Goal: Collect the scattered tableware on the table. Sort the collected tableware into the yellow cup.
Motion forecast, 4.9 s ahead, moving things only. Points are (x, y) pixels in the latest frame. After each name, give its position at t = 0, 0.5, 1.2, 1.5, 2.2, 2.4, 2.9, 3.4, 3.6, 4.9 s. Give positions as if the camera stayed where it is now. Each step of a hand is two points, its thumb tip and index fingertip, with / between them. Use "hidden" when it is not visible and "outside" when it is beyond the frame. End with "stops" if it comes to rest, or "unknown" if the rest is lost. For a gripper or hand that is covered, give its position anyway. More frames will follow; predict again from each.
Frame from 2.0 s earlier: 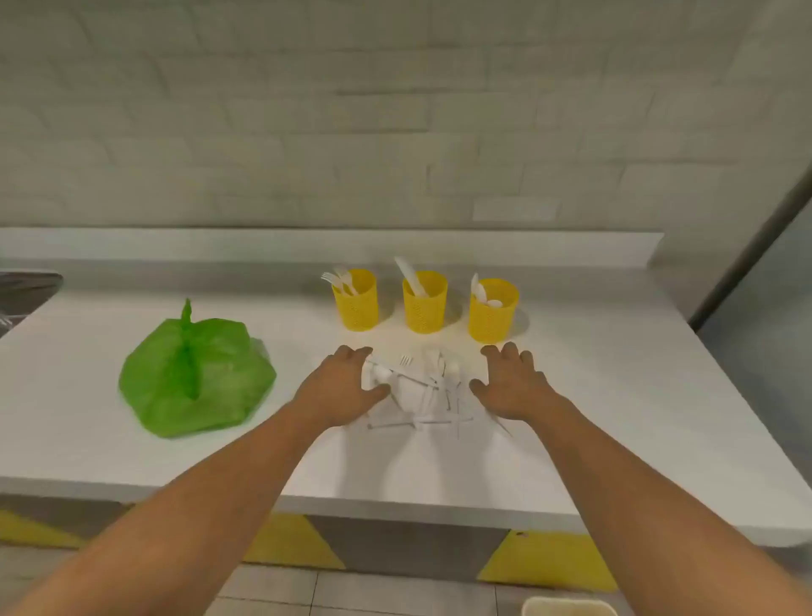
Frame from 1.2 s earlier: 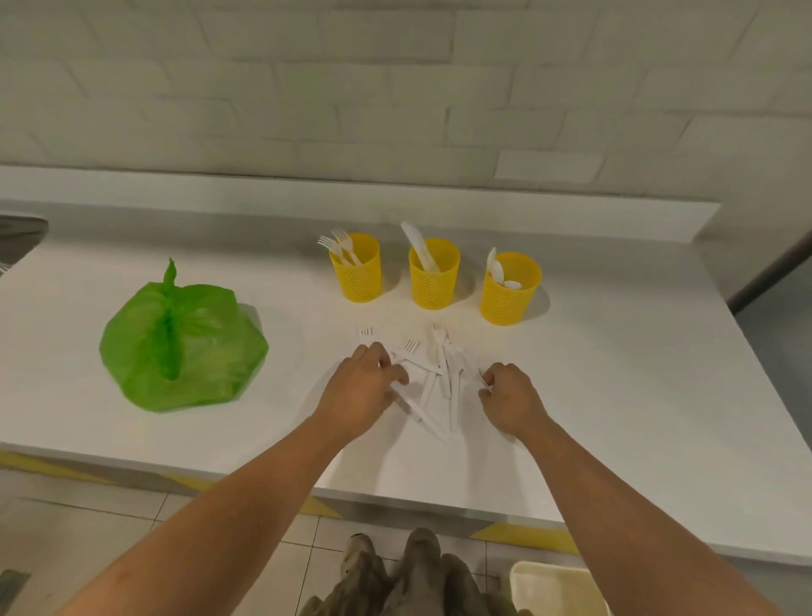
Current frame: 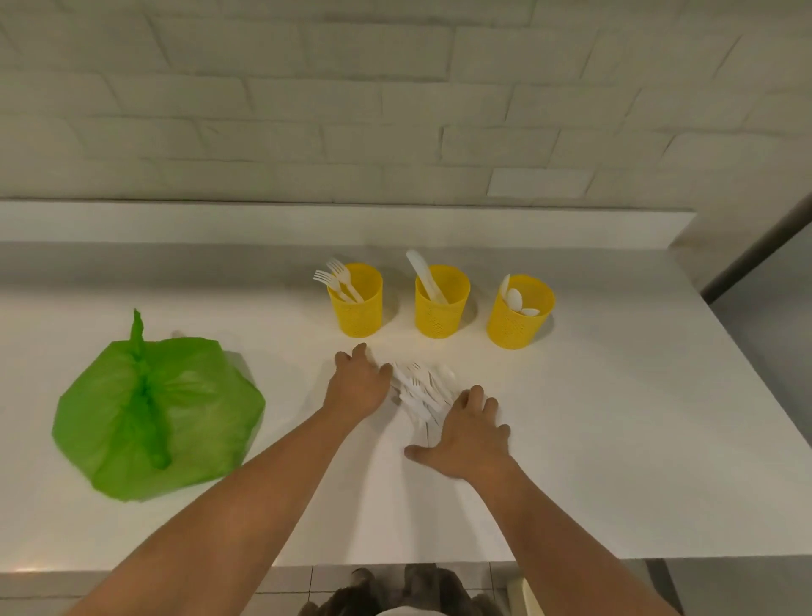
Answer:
bunch of white plastic cutlery: (422, 392) (426, 379) (429, 370) (447, 332) (434, 282) (412, 302) (475, 304) (489, 274) (479, 270) (442, 267)
few white plastic spoons: hidden hidden hidden hidden hidden hidden hidden hidden (505, 255) (446, 289)
left hand: (383, 364)/(363, 350) (412, 366)/(405, 350) (402, 344)/(408, 343) (403, 306)/(416, 304) (372, 269)/(398, 274) (425, 243)/(423, 232) (490, 276)/(511, 285) (502, 240)/(520, 252) (495, 255)/(507, 257) (438, 274)/(460, 273)
right hand: (404, 445)/(465, 402) (422, 420)/(451, 393) (438, 393)/(452, 384) (427, 349)/(436, 355) (392, 289)/(398, 302) (386, 319)/(391, 337) (475, 289)/(457, 322) (507, 276)/(502, 281) (514, 265)/(501, 273) (448, 300)/(450, 291)

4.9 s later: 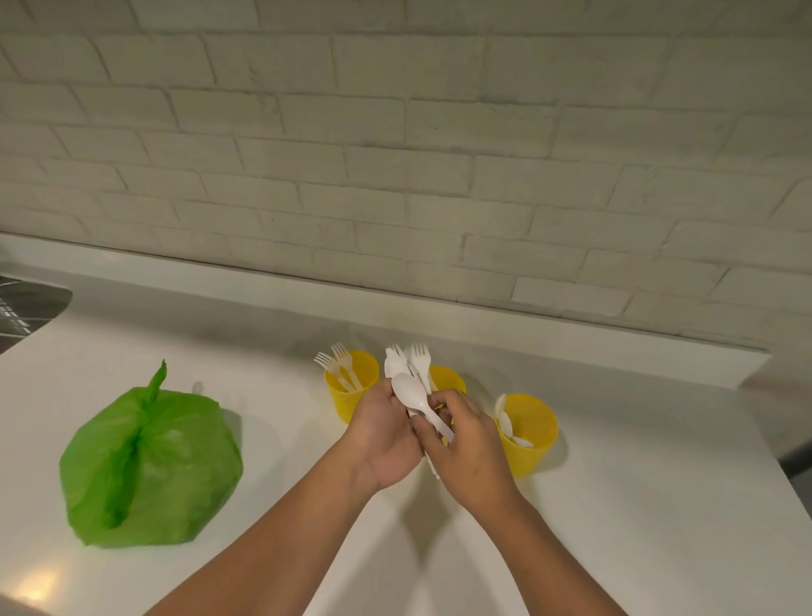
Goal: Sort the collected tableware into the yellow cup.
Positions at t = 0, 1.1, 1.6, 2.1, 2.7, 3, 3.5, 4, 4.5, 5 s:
bunch of white plastic cutlery: (411, 381) (411, 385) (353, 398) (326, 404) (443, 387) (436, 387) (422, 394) (428, 396) (433, 379) (398, 382)
few white plastic spoons: (420, 403) (457, 378) (498, 366) (451, 369) (513, 421) hidden hidden hidden hidden hidden
white plastic spoon: hidden hidden hidden hidden hidden hidden (458, 362) (522, 305) (514, 414) hidden
white plastic fork: hidden hidden hidden hidden hidden hidden hidden (468, 377) (459, 349) (536, 347)
white plastic knives: hidden hidden hidden hidden (449, 387) (446, 390) hidden hidden hidden (407, 395)
left hand: (412, 386)/(434, 390) (424, 369)/(439, 369) (368, 386)/(370, 380) (362, 381)/(334, 404) (474, 382)/(457, 379) (460, 371)/(460, 378) (450, 384)/(455, 395) (450, 391)/(448, 408) (460, 364)/(447, 381) (417, 352)/(430, 366)
right hand: (416, 416)/(422, 406) (449, 396)/(439, 390) (485, 372)/(478, 359) (429, 346)/(434, 384) (503, 394)/(543, 351) (478, 376)/(485, 374) (444, 347)/(438, 343) (573, 286)/(562, 291) (535, 373)/(537, 369) (564, 312)/(546, 310)

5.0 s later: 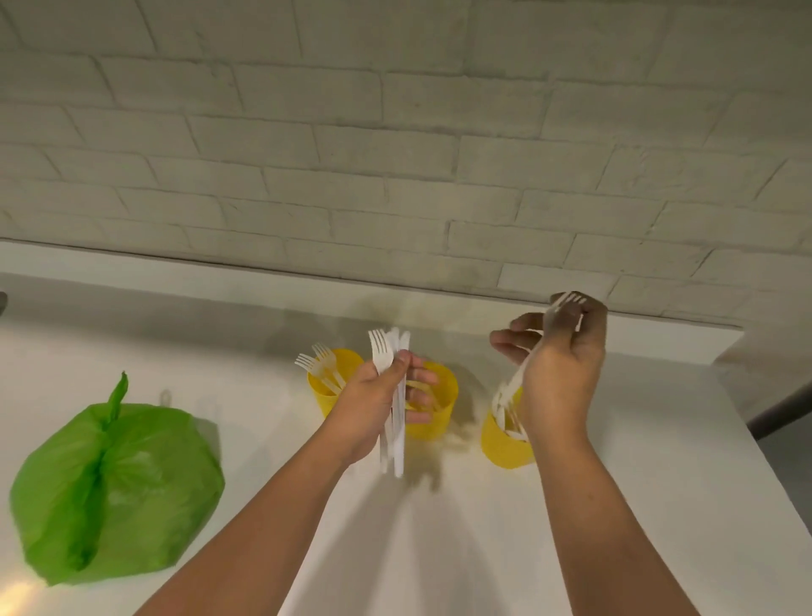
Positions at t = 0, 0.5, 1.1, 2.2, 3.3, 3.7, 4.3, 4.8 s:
bunch of white plastic cutlery: (391, 387) (398, 383) (399, 379) (417, 388) (372, 358) (329, 340) (344, 364) (321, 373)
white plastic fork: (538, 345) (422, 379) (422, 370) hidden hidden hidden hidden hidden
white plastic knives: (401, 400) (399, 411) (396, 392) (405, 391) (424, 391) (460, 339) (431, 376) (429, 371)
left hand: (409, 353)/(424, 368) (400, 354)/(415, 366) (395, 354)/(418, 363) (419, 352)/(428, 383) (379, 375)/(402, 361) (327, 326)/(347, 316) (341, 372)/(354, 373) (274, 380)/(281, 354)
right hand: (566, 308)/(548, 306) (396, 384)/(404, 391) (415, 370)/(415, 382) (430, 411)/(412, 400) (411, 387)/(407, 389) (450, 343)/(452, 354) (431, 384)/(437, 368) (348, 382)/(340, 368)

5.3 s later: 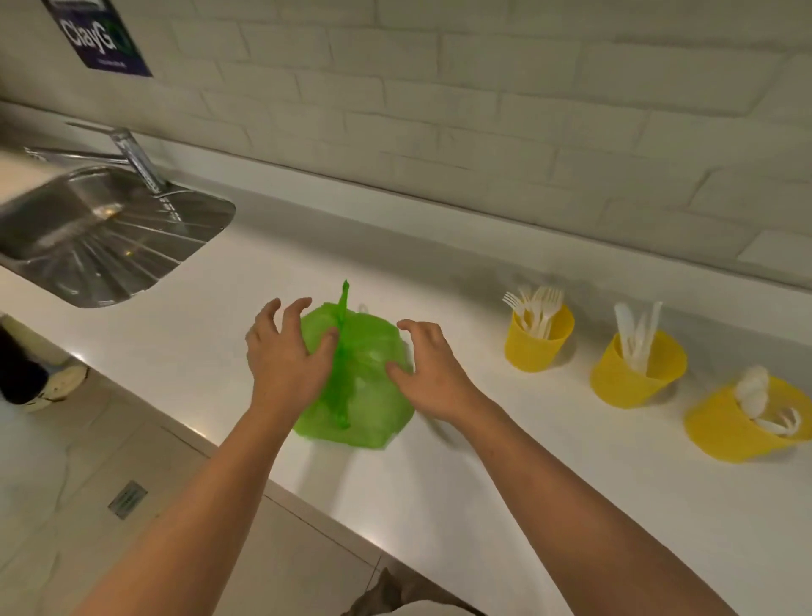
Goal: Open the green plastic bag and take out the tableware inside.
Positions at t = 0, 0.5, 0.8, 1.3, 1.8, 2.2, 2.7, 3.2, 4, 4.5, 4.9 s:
green plastic bag: (351, 375) (345, 376) (385, 398) (499, 438) (528, 457) (515, 452) (523, 461) (529, 461) (542, 440) (532, 460) (534, 446)
left hand: (329, 331)/(306, 303) (315, 355)/(307, 341) (359, 379)/(353, 362) (479, 424)/(466, 397) (521, 419)/(520, 394) (508, 430)/(506, 430) (496, 389)/(483, 364) (519, 415)/(518, 389) (498, 345)/(500, 346) (503, 297)/(504, 313) (514, 347)/(518, 277)
right hand: (387, 362)/(398, 325) (365, 378)/(379, 344) (412, 406)/(420, 370) (534, 455)/(535, 413) (556, 434)/(558, 419) (542, 439)/(541, 433) (589, 437)/(597, 405) (600, 414)/(588, 402) (677, 413)/(687, 403) (573, 444)/(613, 463) (699, 416)/(691, 403)

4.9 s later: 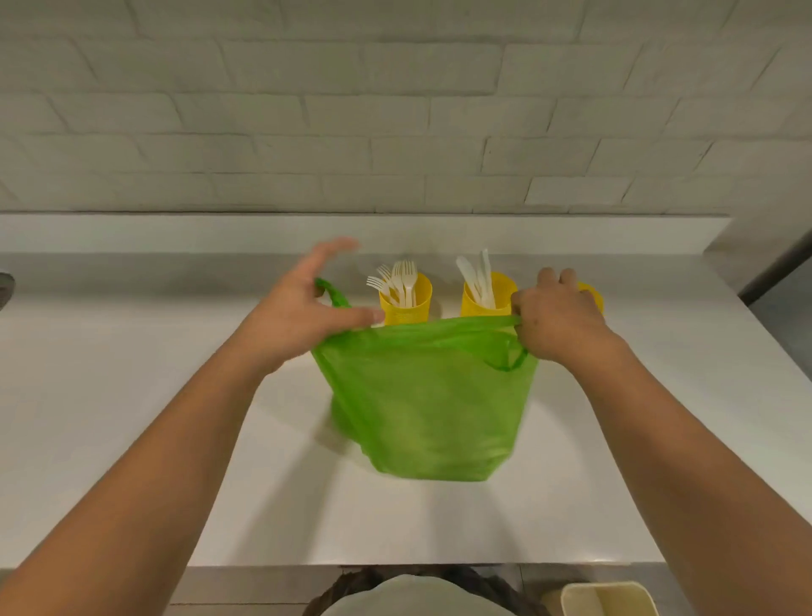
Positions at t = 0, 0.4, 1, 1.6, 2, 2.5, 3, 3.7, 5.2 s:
green plastic bag: (429, 396) (416, 386) (423, 403) (419, 401) (419, 390) (416, 413) (416, 412) (416, 420) (420, 433)
large pile of white plastic cutlery: hidden hidden (414, 375) (409, 374) (421, 378) (417, 388) (413, 388) (418, 411) (427, 428)
left hand: (382, 314)/(365, 252) (357, 305)/(349, 305) (364, 308)/(364, 316) (337, 325)/(333, 324) (359, 332)/(365, 310) (343, 369)/(330, 335) (334, 380)/(338, 372) (352, 421)/(333, 398) (381, 411)/(333, 368)
right hand: (533, 322)/(526, 315) (510, 304)/(508, 286) (482, 358)/(494, 315) (519, 333)/(518, 335) (501, 316)/(491, 303) (487, 371)/(500, 335) (512, 373)/(494, 370) (488, 393)/(504, 375) (484, 405)/(506, 376)

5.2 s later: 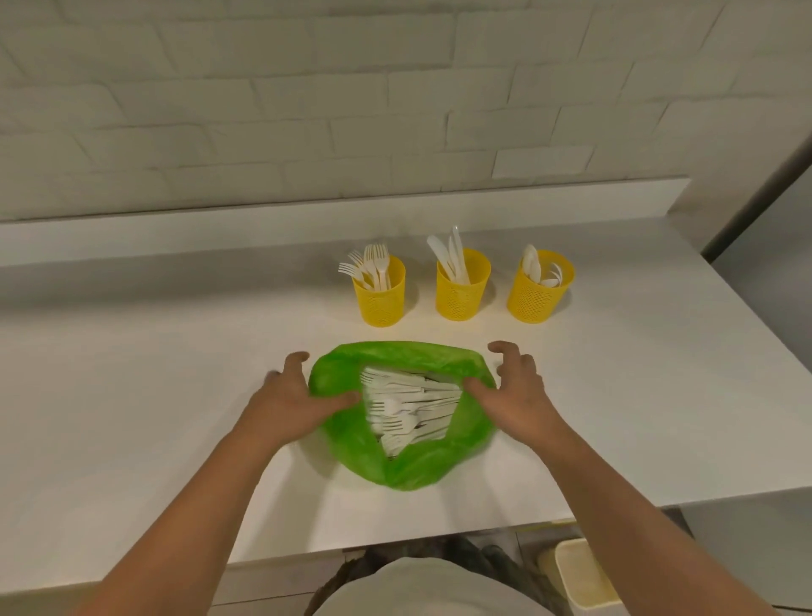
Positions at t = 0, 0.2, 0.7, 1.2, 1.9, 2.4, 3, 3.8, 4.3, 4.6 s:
green plastic bag: (403, 413) (402, 404) (402, 420) (401, 399) (371, 416) (373, 406) (362, 406) (375, 397) stops
large pile of white plastic cutlery: (410, 406) (402, 401) (407, 423) (395, 391) (372, 416) (373, 402) (365, 401) (366, 391) (368, 387) (373, 383)
left hand: (362, 394)/(311, 357) (316, 396)/(326, 384) (357, 424)/(316, 413) (332, 388)/(334, 376) (333, 432)/(301, 405) (303, 399)/(296, 390) (321, 425)/(294, 394) (352, 418)/(338, 384) (370, 412)/(334, 436) (363, 414)/(349, 418)
right hand: (464, 378)/(484, 349) (473, 377)/(471, 365) (459, 391)/(476, 367) (477, 404)/(452, 387) (414, 390)/(428, 365) (437, 377)/(439, 375) (408, 403)/(397, 376) (375, 394)/(384, 369) (379, 388)/(409, 354) (381, 390)/(398, 355)

